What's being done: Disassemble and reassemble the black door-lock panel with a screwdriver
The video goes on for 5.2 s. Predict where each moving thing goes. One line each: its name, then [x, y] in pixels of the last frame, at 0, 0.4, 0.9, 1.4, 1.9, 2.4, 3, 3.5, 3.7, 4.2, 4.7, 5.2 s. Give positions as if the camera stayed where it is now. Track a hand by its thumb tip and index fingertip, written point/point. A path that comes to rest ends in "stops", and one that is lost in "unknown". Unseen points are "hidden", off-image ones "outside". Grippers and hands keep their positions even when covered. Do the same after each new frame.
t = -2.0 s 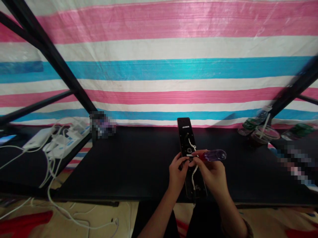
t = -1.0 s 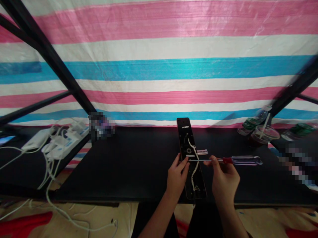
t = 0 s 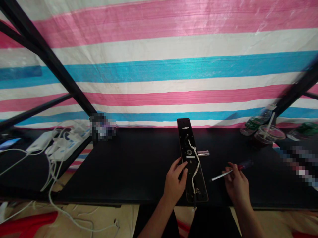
screwdriver with clear purple and red handle: [235, 171] [224, 167] [214, 155] [215, 158] [214, 157] [228, 152] [206, 159] [198, 156] [196, 152] [194, 153] [193, 156] [201, 155]
left hand: [185, 169]/[188, 162] [187, 172]/[189, 162] [188, 172]/[189, 159] [187, 173]/[188, 161] [186, 164]/[188, 158] stops
right hand: [232, 164]/[229, 164] [220, 163]/[221, 162] [210, 157]/[210, 150] [217, 166]/[218, 162] [217, 167]/[218, 167] [225, 157]/[223, 161] [195, 162]/[191, 162] [191, 160]/[187, 161] [190, 158]/[186, 160] [189, 159]/[185, 158] [190, 160]/[184, 158] [193, 159]/[188, 157]

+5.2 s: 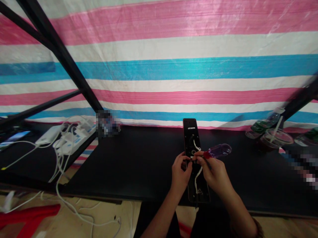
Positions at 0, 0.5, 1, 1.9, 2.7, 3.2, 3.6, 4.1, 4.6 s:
screwdriver with clear purple and red handle: [206, 155] [208, 156] [203, 153] [201, 153] [200, 153] [202, 156] [202, 155] [197, 155] [207, 154]

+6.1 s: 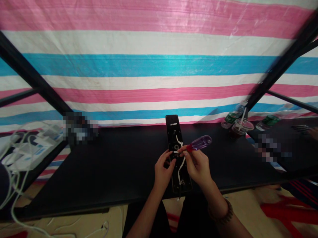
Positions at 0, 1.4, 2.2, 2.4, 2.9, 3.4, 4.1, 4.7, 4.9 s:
screwdriver with clear purple and red handle: [189, 148] [180, 151] [178, 153] [181, 149] [180, 150] [184, 151] [185, 149] [180, 150] [181, 147]
right hand: [186, 153]/[180, 152] [178, 154]/[173, 153] [177, 157]/[172, 158] [177, 152]/[174, 153] [180, 156]/[174, 152] [181, 155]/[176, 155] [183, 154]/[177, 154] [177, 154]/[174, 156] [177, 151]/[175, 151]

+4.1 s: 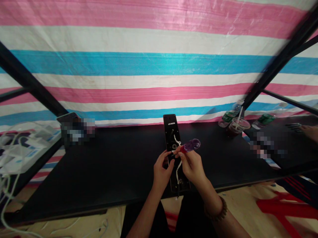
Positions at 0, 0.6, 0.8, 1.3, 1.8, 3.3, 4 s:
screwdriver with clear purple and red handle: [183, 149] [178, 150] [179, 147] [172, 150] [175, 147] [201, 147] [221, 150]
left hand: [173, 160]/[172, 153] [173, 160]/[172, 153] [173, 160]/[172, 152] [173, 160]/[173, 154] [172, 158]/[174, 154] [171, 156]/[174, 158] [167, 159]/[168, 160]
right hand: [181, 154]/[175, 154] [175, 153]/[172, 156] [175, 150]/[173, 151] [171, 153]/[168, 152] [173, 152]/[169, 154] [188, 152]/[185, 151] [212, 149]/[209, 150]

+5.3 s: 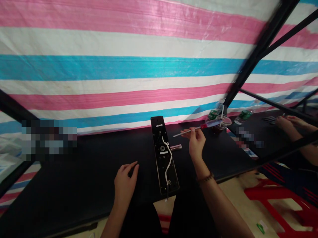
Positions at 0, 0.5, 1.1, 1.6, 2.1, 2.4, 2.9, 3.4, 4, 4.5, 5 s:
screwdriver with clear purple and red handle: [200, 128] [169, 104] [163, 100] [166, 99] [164, 101] [165, 104] [167, 101] [167, 103] [162, 102] [163, 100] [163, 99]
left hand: [138, 165]/[138, 163] [161, 169]/[156, 157] stops
right hand: [192, 129]/[190, 130] [165, 107]/[164, 109] [161, 105]/[160, 108] [162, 106]/[162, 108] [163, 107]/[161, 109] [162, 109]/[160, 111] [163, 105]/[162, 110] [163, 108]/[162, 108] [160, 106]/[160, 110] stops

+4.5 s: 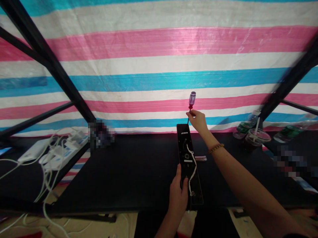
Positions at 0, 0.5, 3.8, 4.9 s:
left hand: [185, 178]/[179, 165] [185, 177]/[179, 165] [173, 187]/[174, 185] [185, 168]/[182, 157]
right hand: [187, 113]/[187, 116] [188, 113]/[188, 116] [193, 109]/[191, 113] [193, 110]/[192, 114]

